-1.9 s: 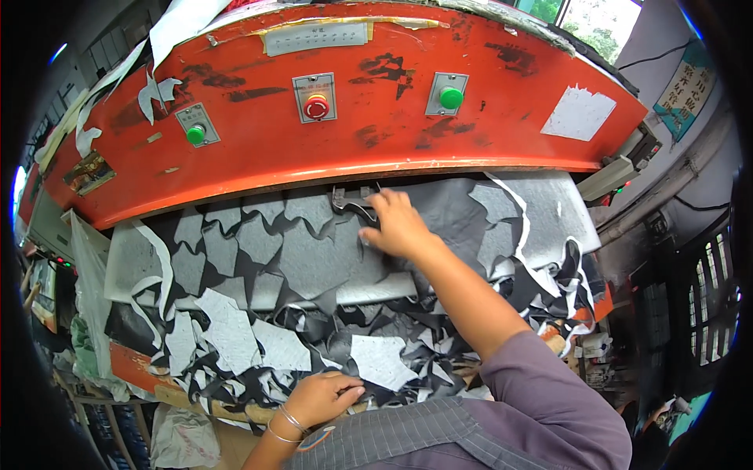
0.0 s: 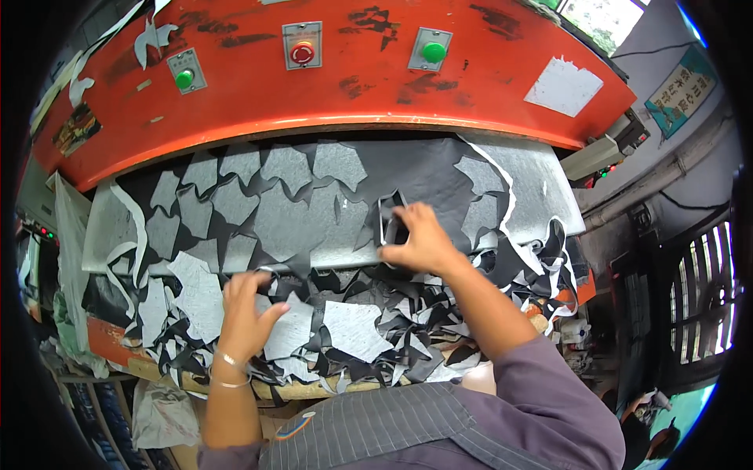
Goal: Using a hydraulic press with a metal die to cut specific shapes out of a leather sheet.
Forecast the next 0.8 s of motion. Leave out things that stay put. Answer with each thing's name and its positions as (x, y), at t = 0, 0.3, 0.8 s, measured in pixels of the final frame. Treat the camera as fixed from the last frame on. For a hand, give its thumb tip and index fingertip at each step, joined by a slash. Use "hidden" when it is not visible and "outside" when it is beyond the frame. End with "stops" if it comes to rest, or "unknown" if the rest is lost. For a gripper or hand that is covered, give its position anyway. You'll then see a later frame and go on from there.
left hand: (287, 308)/(272, 282) (353, 244)/(348, 210) (362, 237)/(358, 204)
right hand: (381, 262)/(393, 218) (387, 247)/(401, 193) (408, 252)/(410, 203)

